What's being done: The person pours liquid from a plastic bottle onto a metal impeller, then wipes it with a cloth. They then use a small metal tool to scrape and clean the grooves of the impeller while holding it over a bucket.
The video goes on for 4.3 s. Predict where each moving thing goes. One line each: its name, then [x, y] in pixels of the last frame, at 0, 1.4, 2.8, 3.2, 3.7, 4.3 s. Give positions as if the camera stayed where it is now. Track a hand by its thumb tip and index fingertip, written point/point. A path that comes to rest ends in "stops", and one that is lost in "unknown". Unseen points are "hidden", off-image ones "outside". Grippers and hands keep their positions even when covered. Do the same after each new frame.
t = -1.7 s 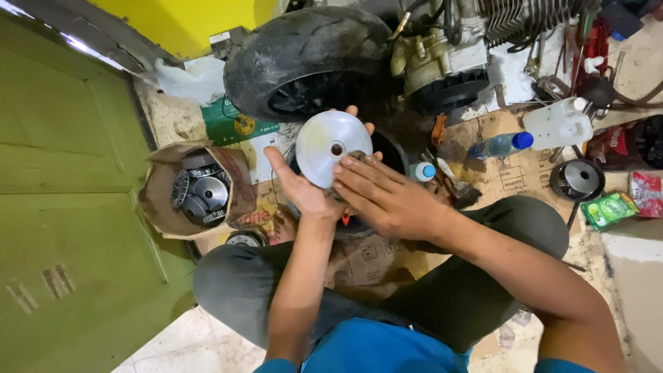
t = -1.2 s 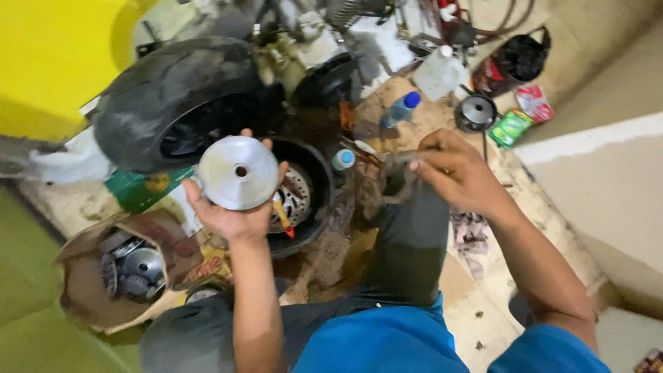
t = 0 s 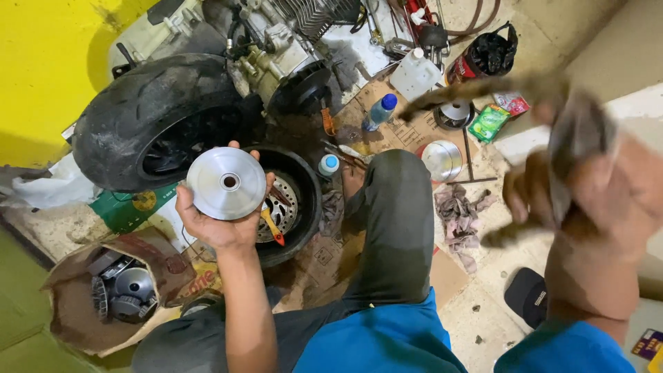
round finned metal impeller: [227, 183] [249, 184] [243, 197] [253, 197] [279, 214] [315, 235]
dirty brown cloth strip: [568, 130] [367, 194] [367, 194] [367, 194] [367, 194] [366, 180]
small thin metal tool: hidden hidden hidden [406, 174] [441, 189] [404, 198]
left hand: [183, 189]/[222, 150] [225, 191]/[237, 159] [209, 195]/[226, 186] [221, 185]/[240, 183] [253, 197]/[267, 199] [310, 180]/[321, 170]
right hand: [587, 174]/[534, 128] [390, 193]/[391, 187] [332, 149]/[341, 150] [411, 158]/[415, 163] [443, 201]/[429, 186] [419, 206]/[404, 188]

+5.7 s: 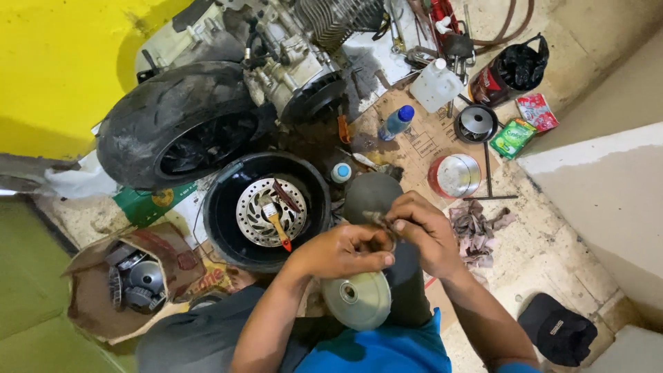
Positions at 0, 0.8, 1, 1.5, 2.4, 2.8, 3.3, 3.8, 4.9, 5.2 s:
round finned metal impeller: [356, 296] [284, 229] [276, 212] [235, 211] [114, 232] [123, 229] [113, 239] [131, 232] stops
dirty brown cloth strip: [379, 223] [325, 249] [295, 235] [228, 258] [167, 252] [174, 229] [156, 243] [174, 231] [170, 242] [192, 233]
left hand: [395, 261]/[392, 257] [246, 191]/[260, 190] [205, 199]/[245, 187] [237, 230]/[209, 197] [86, 272]/[63, 207] [112, 272]/[87, 204] [113, 289]/[56, 220] [126, 283]/[80, 209] [113, 274]/[85, 205] [115, 274]/[84, 208]
right hand: [395, 220]/[388, 222] [338, 239]/[342, 248] [309, 233]/[309, 239] [240, 255]/[238, 249] [214, 246]/[209, 247] [211, 232]/[215, 236] [194, 240]/[199, 251] [209, 227]/[200, 224] [212, 233]/[205, 236] [234, 226]/[223, 222]

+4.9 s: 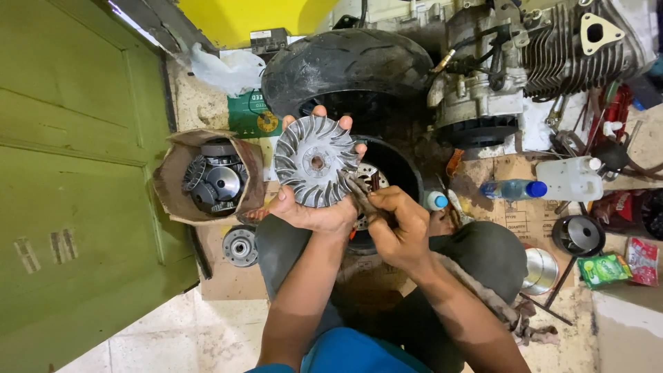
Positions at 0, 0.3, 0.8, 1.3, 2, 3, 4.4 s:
dirty brown cloth strip: [363, 199] [364, 198] [363, 199] [366, 202] [367, 207] [363, 193] [357, 186]
left hand: [283, 189]/[288, 116] [284, 190]/[285, 118] [278, 191]/[282, 119] [274, 180]/[299, 113] [261, 192]/[286, 117] [276, 183]/[305, 117] [266, 174]/[294, 104]
right hand: [373, 206]/[369, 205] [380, 208]/[377, 199] [381, 207]/[383, 225] [383, 216]/[385, 228] [388, 224]/[368, 193] [361, 206]/[358, 190] [370, 205]/[366, 199]

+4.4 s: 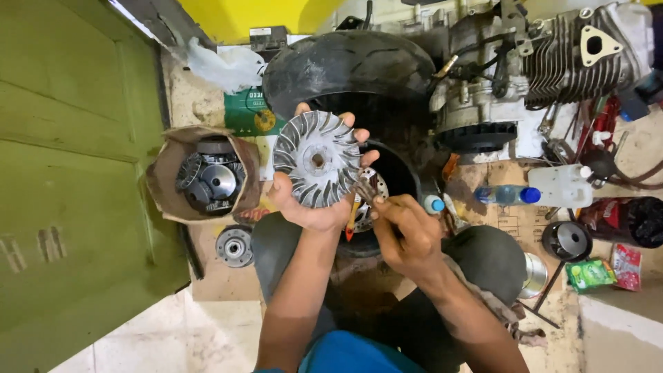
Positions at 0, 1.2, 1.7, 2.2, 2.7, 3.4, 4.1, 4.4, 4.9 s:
round finned metal impeller: [317, 160] [321, 166] [353, 167] [329, 155] [341, 159] [338, 150] [356, 160] [350, 159] [328, 156]
dirty brown cloth strip: [366, 190] [375, 193] [375, 188] [369, 202] [370, 193] [373, 189] [380, 189] stops
left hand: [276, 175]/[304, 105] [267, 180]/[310, 112] [319, 174]/[366, 116] [291, 172]/[329, 111] [304, 173]/[349, 115] [286, 149]/[372, 117] [314, 162]/[375, 127] [300, 170]/[363, 117] [276, 172]/[332, 107]
right hand: [378, 209]/[375, 203] [386, 214]/[386, 204] [383, 209]/[383, 200] [379, 223]/[378, 214] [374, 210]/[374, 204] [377, 198]/[376, 192] [389, 198]/[389, 195] [387, 196]/[385, 188] [393, 203]/[389, 195]

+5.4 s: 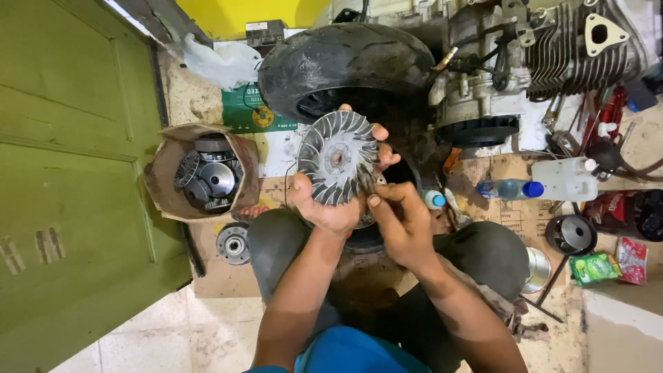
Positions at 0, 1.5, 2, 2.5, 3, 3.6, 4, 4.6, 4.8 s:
dirty brown cloth strip: [368, 186] [379, 203] [373, 187] [383, 208] [376, 188] [400, 190] [392, 190] [385, 214] [381, 210]
left hand: [301, 176]/[350, 110] [299, 164]/[348, 100] [296, 172]/[354, 107] [288, 158]/[362, 114] [308, 168]/[379, 123] [299, 160]/[367, 114] [304, 169]/[380, 126] [313, 191]/[338, 103] [318, 196]/[340, 109]
right hand: [377, 201]/[378, 198] [386, 204]/[384, 194] [383, 198]/[379, 199] [388, 202]/[386, 198] [387, 201]/[390, 198] [410, 192]/[415, 193] [402, 201]/[411, 205] [384, 195]/[386, 195] [379, 199]/[377, 200]

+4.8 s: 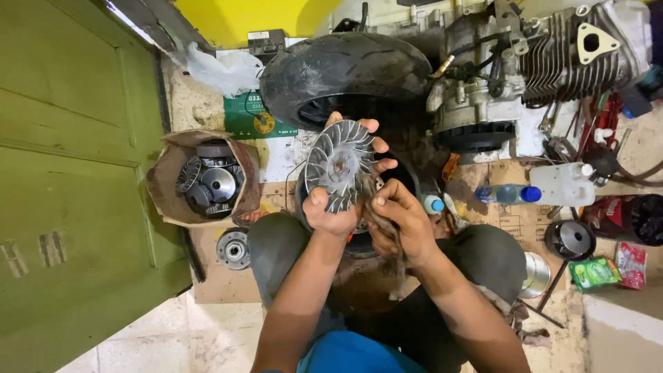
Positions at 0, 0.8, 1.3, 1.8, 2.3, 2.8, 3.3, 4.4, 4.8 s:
round finned metal impeller: [340, 166] [350, 170] [349, 166] [326, 162] [331, 165] [337, 166] [337, 164] [357, 166] [336, 165]
dirty brown cloth strip: [379, 212] [375, 191] [381, 214] [380, 191] [366, 192] [369, 192] [369, 190] [377, 181] [374, 197]
left hand: [317, 198]/[337, 114] [293, 179]/[363, 119] [315, 205]/[346, 115] [277, 188]/[314, 111] [288, 194]/[326, 115] [301, 202]/[335, 119] [294, 191]/[335, 117] [358, 240]/[355, 118] [295, 190]/[332, 116]
right hand: [377, 201]/[375, 203] [384, 204]/[387, 204] [382, 204]/[384, 203] [391, 214]/[399, 209] [370, 200]/[368, 202] [372, 199]/[371, 191] [377, 194]/[366, 197] [386, 185]/[372, 196] [386, 200]/[376, 205]

